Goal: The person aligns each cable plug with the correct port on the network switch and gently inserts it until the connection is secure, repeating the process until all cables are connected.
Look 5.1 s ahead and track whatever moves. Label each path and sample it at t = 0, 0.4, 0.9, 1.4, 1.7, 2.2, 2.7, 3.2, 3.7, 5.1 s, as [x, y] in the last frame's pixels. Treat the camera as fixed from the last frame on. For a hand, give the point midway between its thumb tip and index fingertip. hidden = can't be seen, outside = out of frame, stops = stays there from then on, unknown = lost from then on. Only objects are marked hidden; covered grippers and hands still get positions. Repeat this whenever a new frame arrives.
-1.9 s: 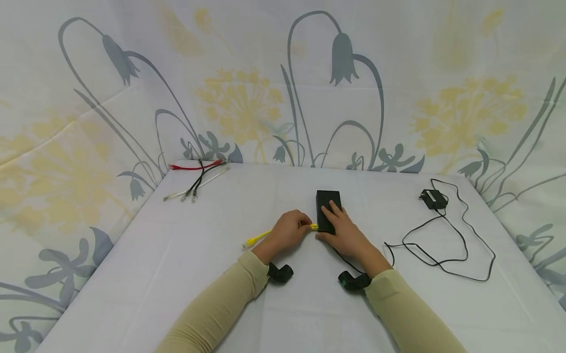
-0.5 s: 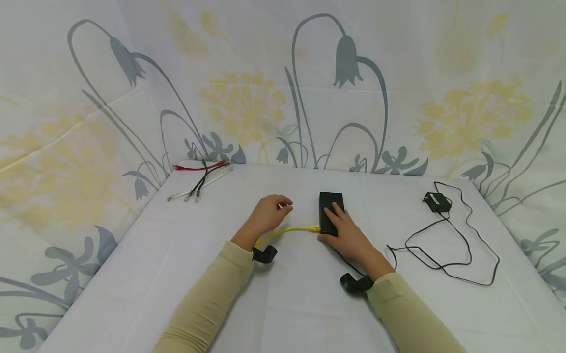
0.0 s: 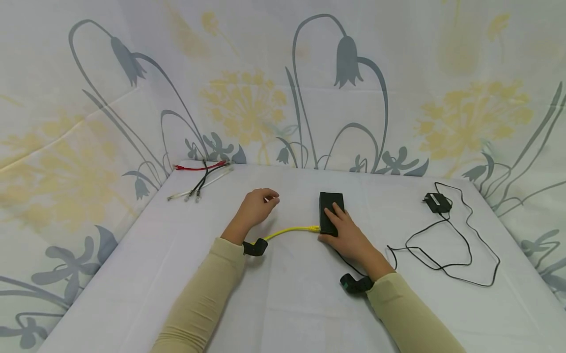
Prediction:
left hand: [281, 197] [265, 191] [244, 188] [228, 188] [220, 189] [212, 193] [207, 194] [206, 194] [203, 191] [209, 175]

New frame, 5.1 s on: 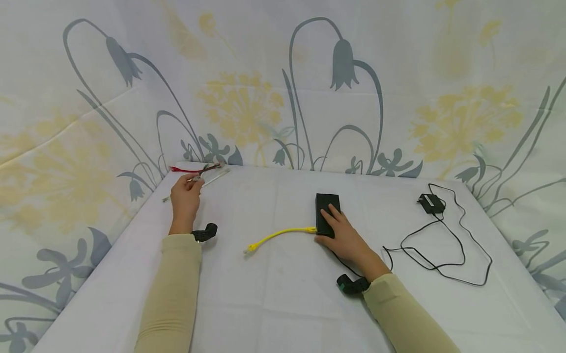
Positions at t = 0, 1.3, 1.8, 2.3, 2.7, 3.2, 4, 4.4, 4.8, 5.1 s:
black ethernet cable: [203, 172] [206, 178] [198, 186] [200, 207] [225, 170] [246, 180] [232, 206] [241, 206] [246, 208] [251, 211]
left hand: [205, 176] [198, 159] [197, 154] [212, 155] [234, 165] [253, 177] [273, 190] [280, 198] [286, 204] [290, 210]

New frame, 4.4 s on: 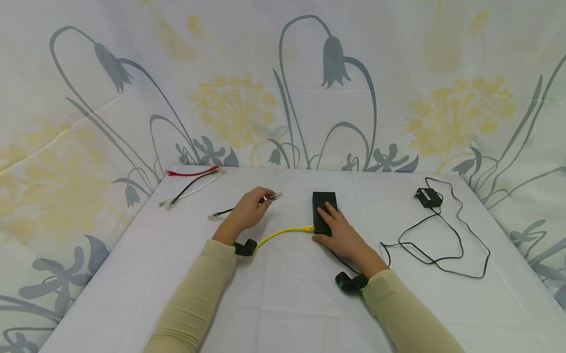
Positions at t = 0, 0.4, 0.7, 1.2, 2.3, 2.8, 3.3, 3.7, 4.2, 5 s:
black ethernet cable: [236, 208] [242, 210] [247, 212] [252, 214] [255, 219] [257, 219] stops
left hand: [276, 198] [282, 204] [286, 210] [292, 216] [296, 222] [297, 223] [298, 223] [299, 223] stops

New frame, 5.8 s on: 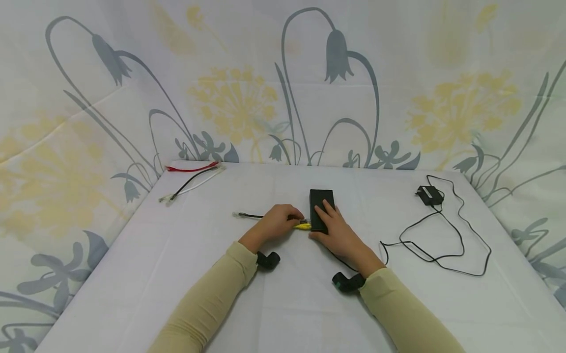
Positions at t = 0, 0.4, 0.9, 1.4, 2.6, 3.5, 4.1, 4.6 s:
black ethernet cable: [264, 217] [260, 217] [278, 217] stops
left hand: [304, 219] [299, 219] [288, 214] [274, 206] [238, 190] [222, 181] [219, 182] [224, 185]

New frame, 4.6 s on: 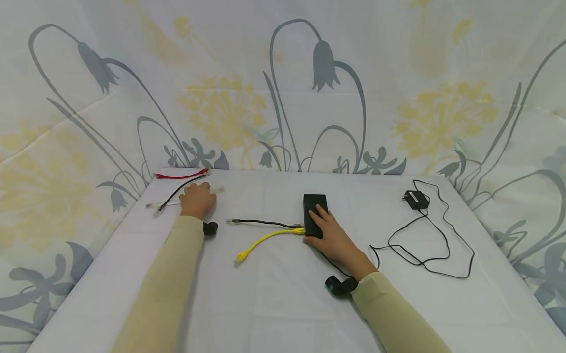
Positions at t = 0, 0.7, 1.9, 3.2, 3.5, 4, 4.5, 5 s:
white ethernet cable: [184, 201] [182, 195] [153, 163] [216, 192] [218, 200] [223, 203] [227, 205] [233, 207]
left hand: [214, 191] [212, 173] [146, 140] [244, 172] [249, 179] [256, 188] [262, 195] [269, 201]

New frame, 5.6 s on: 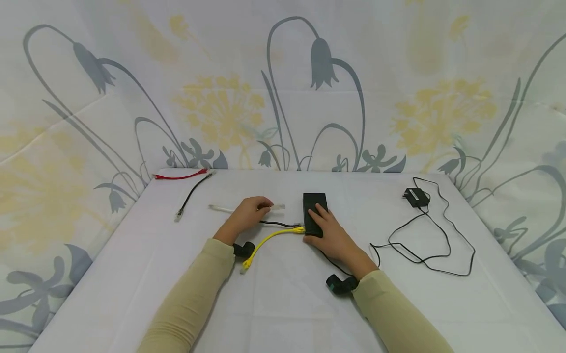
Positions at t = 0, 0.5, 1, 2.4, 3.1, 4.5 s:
white ethernet cable: [239, 210] [242, 212] [246, 213] [251, 219] stops
left hand: [275, 207] [279, 209] [286, 212] [292, 219] stops

